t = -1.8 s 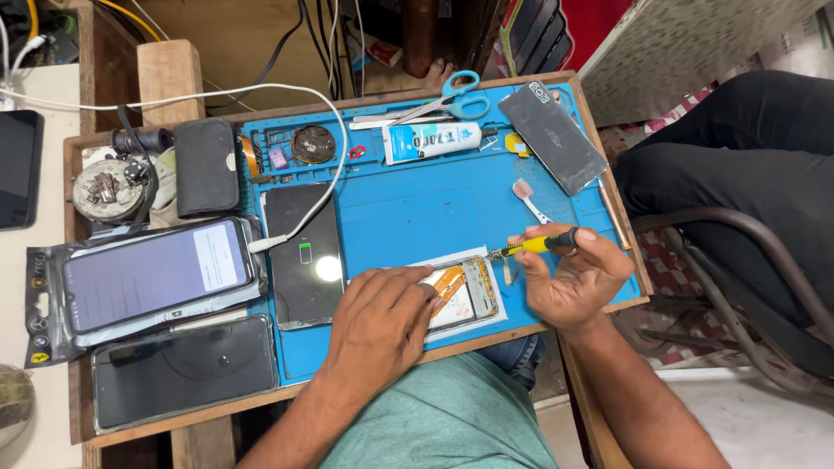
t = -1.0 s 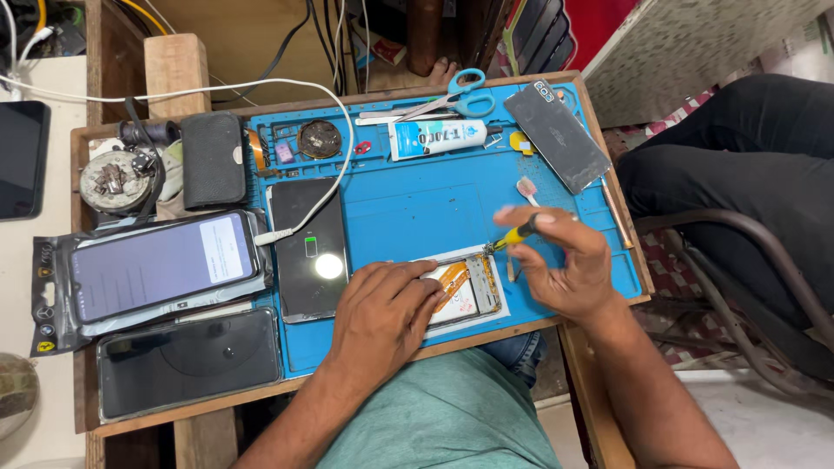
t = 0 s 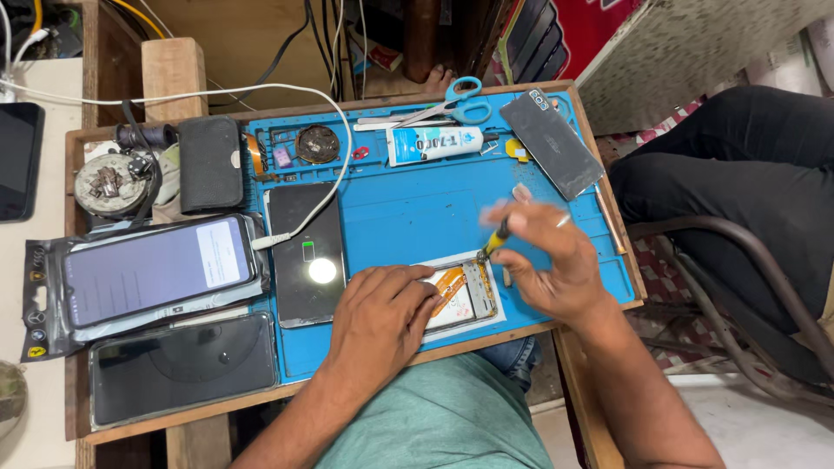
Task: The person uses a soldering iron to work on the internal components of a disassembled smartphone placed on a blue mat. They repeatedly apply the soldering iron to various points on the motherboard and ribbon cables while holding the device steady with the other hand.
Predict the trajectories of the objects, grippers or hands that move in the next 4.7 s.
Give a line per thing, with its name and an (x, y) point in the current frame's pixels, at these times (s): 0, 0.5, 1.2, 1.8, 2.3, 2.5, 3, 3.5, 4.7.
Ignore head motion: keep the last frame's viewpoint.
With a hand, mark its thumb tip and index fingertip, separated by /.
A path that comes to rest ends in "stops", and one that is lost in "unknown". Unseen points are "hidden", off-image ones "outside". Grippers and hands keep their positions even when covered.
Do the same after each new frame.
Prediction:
yellow and black precision screwdriver: (498, 238) (501, 238) (553, 277) (526, 293) (526, 292) (533, 295) (530, 291) (559, 286) (539, 309)
left hand: (434, 302)/(430, 293) (436, 304)/(430, 293) (453, 300)/(443, 292) (456, 302)/(443, 295) (457, 303)/(444, 295) (456, 302)/(445, 296) (456, 302)/(446, 296) (465, 339)/(447, 267) (452, 336)/(444, 274)
right hand: (491, 261)/(513, 223) (490, 258)/(520, 219) (545, 284)/(624, 266) (517, 306)/(585, 290) (518, 308)/(585, 289) (523, 307)/(593, 291) (522, 305)/(591, 288) (550, 299)/(618, 283) (530, 317)/(581, 305)

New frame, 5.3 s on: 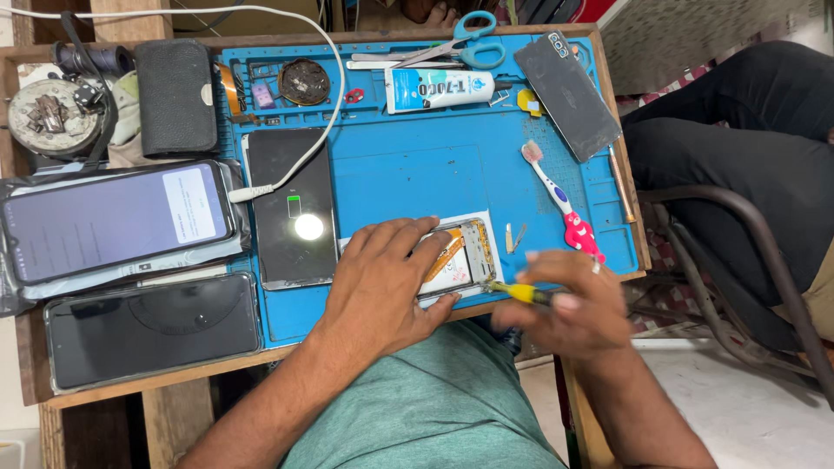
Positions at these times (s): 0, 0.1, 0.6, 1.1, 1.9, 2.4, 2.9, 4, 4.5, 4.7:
yellow and black precision screwdriver: (523, 293) (507, 294) (506, 284) (510, 281) (520, 274) (520, 277) (520, 275) (504, 101) (503, 123) (500, 123)
right hand: (501, 315)/(560, 281) (504, 327)/(547, 287) (507, 321)/(540, 270) (501, 306)/(546, 265) (503, 298)/(551, 257) (500, 298)/(552, 261) (505, 291)/(566, 253) (495, 106)/(542, 76) (496, 127)/(545, 97) (493, 129)/(541, 100)

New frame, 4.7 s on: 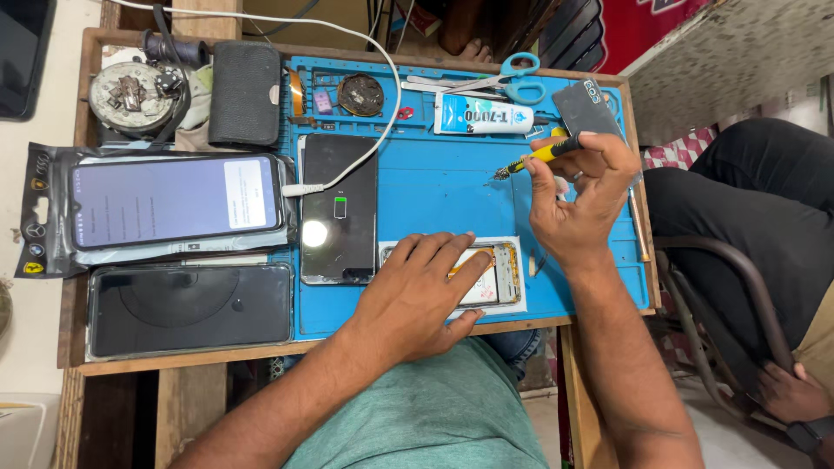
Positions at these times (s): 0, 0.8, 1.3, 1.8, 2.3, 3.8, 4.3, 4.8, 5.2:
yellow and black precision screwdriver: (540, 155) (485, 141) (580, 189) (582, 226) (579, 236) (611, 277) (593, 307) (576, 298) (551, 294)
left hand: (474, 317)/(483, 255) (478, 315)/(484, 252) (483, 268)/(468, 227) (472, 252)/(471, 243) (468, 254)/(469, 247) (477, 309)/(476, 238) (472, 314)/(471, 239) (471, 312)/(470, 239) (450, 290)/(446, 233)
right hand: (530, 160)/(582, 139) (478, 147)/(520, 117) (582, 193)/(645, 171) (580, 234)/(645, 215) (571, 243)/(645, 230) (582, 274)/(676, 286) (570, 305)/(640, 318) (554, 303)/(618, 307) (529, 304)/(588, 294)

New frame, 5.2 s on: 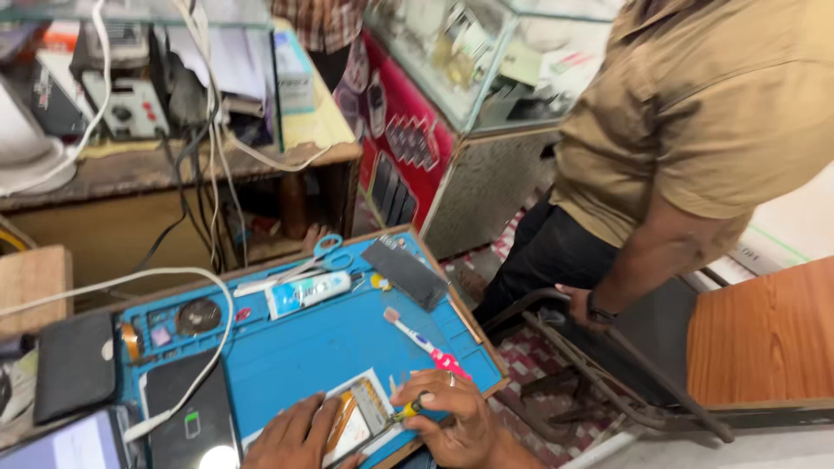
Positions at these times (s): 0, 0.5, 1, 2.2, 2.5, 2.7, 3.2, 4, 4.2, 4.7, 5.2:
yellow and black precision screwdriver: (409, 409) (407, 411) (409, 406) (414, 404) (423, 401) (419, 404) (419, 399) (465, 351) (421, 323) (346, 312) (325, 320)
left hand: (355, 450)/(331, 394) (330, 409)/(331, 382) (336, 413)/(334, 381) (330, 411)/(337, 378) (361, 466)/(334, 398) (362, 464)/(334, 395) (358, 463)/(330, 399) outside/(337, 396) outside/(342, 397) stops
right hand: (401, 427)/(430, 395) (408, 428)/(428, 391) (404, 429)/(432, 390) (402, 425)/(430, 394) (418, 427)/(451, 387) (410, 431)/(443, 386) (410, 428)/(439, 380) (456, 358)/(502, 327) (415, 329)/(447, 298) (343, 319)/(364, 285) (323, 327)/(341, 291)

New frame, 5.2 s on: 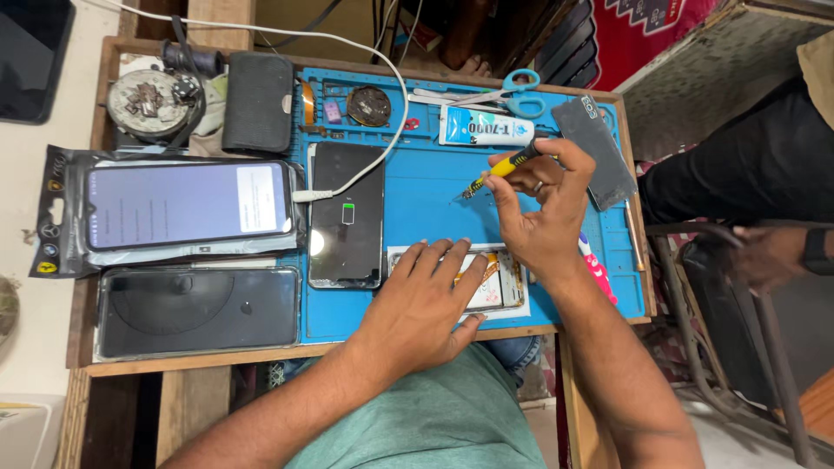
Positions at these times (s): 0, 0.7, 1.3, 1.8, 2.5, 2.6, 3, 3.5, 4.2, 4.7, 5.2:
yellow and black precision screwdriver: (502, 168) (586, 196) (559, 175) (557, 181) (586, 194) (586, 195) (580, 196) (578, 198) (578, 198) (566, 197) (573, 188)
left hand: (477, 321)/(478, 258) (491, 236)/(480, 213) (457, 174)/(450, 177) (465, 219)/(464, 190) (496, 212)/(490, 203) (495, 210)/(489, 201) (493, 213)/(487, 203) (493, 212)/(487, 202) (493, 213)/(483, 204) (486, 212)/(480, 202) (456, 200)/(455, 199)
right hand: (492, 175)/(540, 142) (570, 204)/(644, 192) (550, 182)/(604, 163) (548, 188)/(606, 174) (571, 199)/(637, 193) (570, 198)/(638, 191) (567, 200)/(636, 194) (564, 206)/(636, 197) (564, 204)/(633, 193) (552, 204)/(621, 189) (562, 194)/(631, 178)

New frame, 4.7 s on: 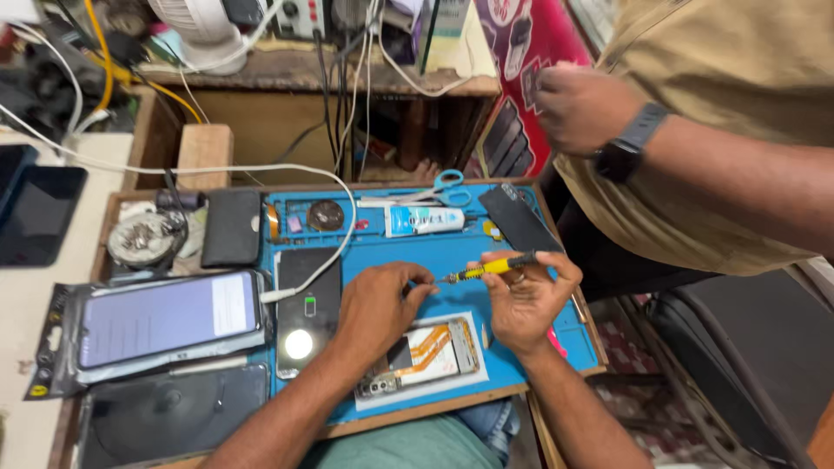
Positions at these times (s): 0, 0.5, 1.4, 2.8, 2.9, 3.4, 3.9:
yellow and black precision screwdriver: (495, 267) (500, 259) (508, 255) (494, 260) (492, 259) (505, 275) (521, 305)
left hand: (433, 290)/(428, 281) (410, 282)/(410, 282) (444, 289)/(435, 278) (408, 263)/(414, 262) (408, 266)/(417, 260) (421, 395)/(421, 310) (420, 398)/(406, 322)
right hand: (486, 275)/(534, 255) (494, 265)/(542, 245) (504, 255)/(548, 244) (486, 264)/(529, 246) (485, 265)/(528, 247) (506, 277)/(551, 260) (513, 305)/(558, 295)

